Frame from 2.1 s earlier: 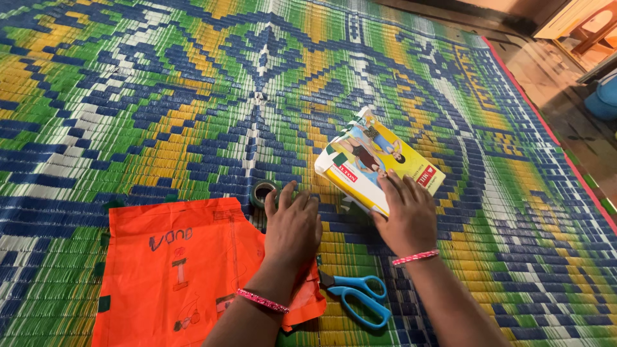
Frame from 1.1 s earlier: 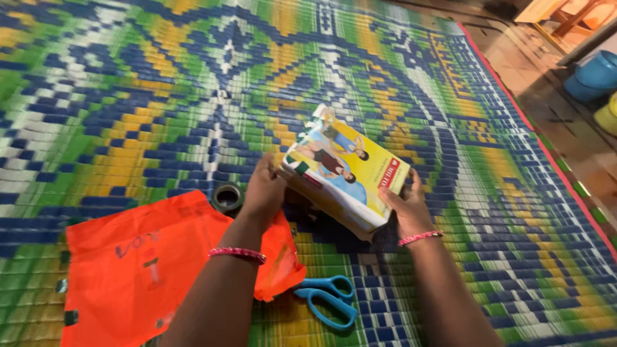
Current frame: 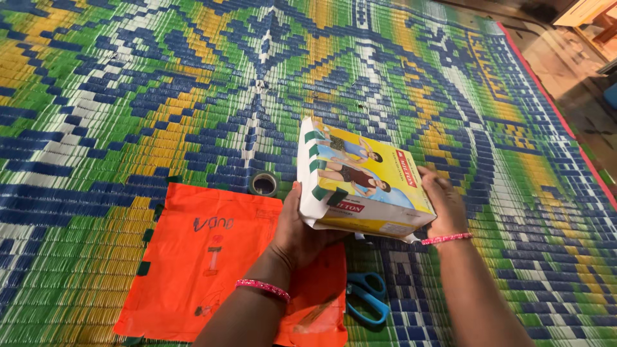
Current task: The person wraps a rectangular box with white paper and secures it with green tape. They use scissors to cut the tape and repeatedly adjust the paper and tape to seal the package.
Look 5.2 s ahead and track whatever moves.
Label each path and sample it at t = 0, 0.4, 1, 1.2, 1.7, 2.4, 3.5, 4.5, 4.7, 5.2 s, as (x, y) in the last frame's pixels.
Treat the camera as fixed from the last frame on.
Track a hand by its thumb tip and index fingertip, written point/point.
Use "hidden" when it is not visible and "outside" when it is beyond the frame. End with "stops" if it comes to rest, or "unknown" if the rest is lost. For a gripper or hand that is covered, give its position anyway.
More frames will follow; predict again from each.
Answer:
yellow printed box with white paper: (362, 179) (357, 175) (373, 166) (373, 170) (383, 168) (375, 176) (377, 178) (385, 190) (392, 191) (394, 183)
left hand: (296, 181)/(337, 179) (293, 180)/(336, 179) (314, 184)/(349, 193) (321, 187)/(350, 191) (349, 207)/(329, 173) (316, 215)/(317, 177) (352, 234)/(316, 173) (346, 219)/(336, 171) (322, 199)/(343, 178) (323, 191)/(319, 167)
right hand: (427, 177)/(421, 170) (364, 219)/(393, 172) (350, 215)/(379, 178) (355, 219)/(378, 183) (363, 208)/(387, 184) (354, 216)/(357, 190) (432, 180)/(436, 172) (452, 187)/(421, 178) (461, 191)/(428, 177) (452, 193)/(445, 164)

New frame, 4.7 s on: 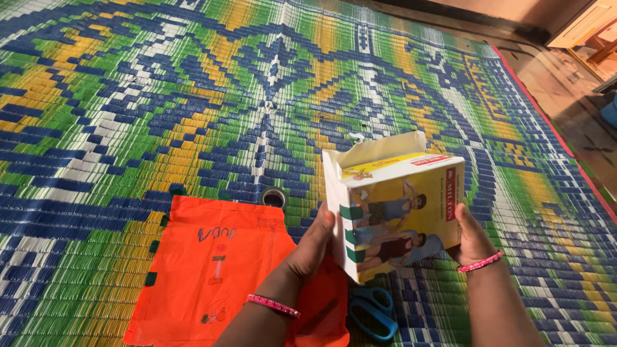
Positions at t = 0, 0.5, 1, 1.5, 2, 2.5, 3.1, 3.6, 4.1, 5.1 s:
yellow printed box with white paper: (395, 207) (397, 200) (398, 200) (407, 213) (403, 218) (398, 224) (391, 220) (381, 212) (369, 186) (370, 184)
left hand: (329, 214)/(348, 195) (330, 207)/(325, 185) (369, 230)/(324, 179) (360, 224)/(354, 197) (350, 214)/(356, 205) (357, 219)/(359, 211) (349, 213)/(346, 196) (341, 221)/(346, 205) (350, 220)/(343, 200) (373, 236)/(350, 200)
right hand: (461, 207)/(429, 195) (452, 210)/(445, 182) (445, 212)/(446, 185) (458, 214)/(449, 186) (451, 210)/(439, 186) (443, 199)/(440, 190) (443, 195)/(446, 197) (431, 194)/(442, 187) (418, 200)/(405, 191) (399, 218)/(410, 185)

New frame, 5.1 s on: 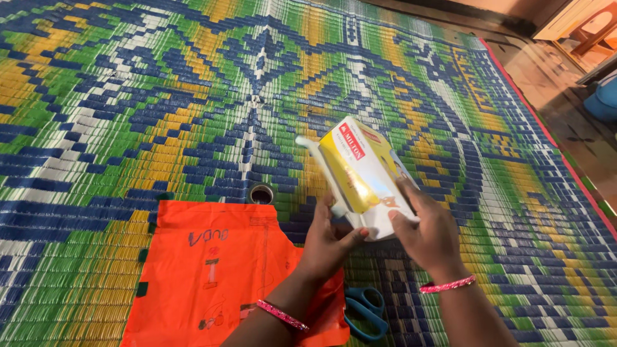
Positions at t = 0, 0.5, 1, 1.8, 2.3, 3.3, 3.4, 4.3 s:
roll of green tape: (261, 195) (261, 195) (261, 195) (261, 195) (261, 195) (270, 204) (278, 201) (343, 218)
left hand: (366, 230)/(342, 194) (363, 229)/(345, 215) (354, 242)/(348, 232) (359, 243)/(366, 225) (342, 244)/(335, 236) (274, 215)/(264, 210) (285, 211)/(272, 206) (333, 235)/(339, 196)
right hand: (391, 212)/(402, 178) (389, 215)/(395, 185) (375, 219)/(377, 196) (375, 239)/(372, 194) (374, 227)/(371, 198) (375, 221)/(373, 199) (376, 222)/(374, 200) (355, 240)/(359, 211)

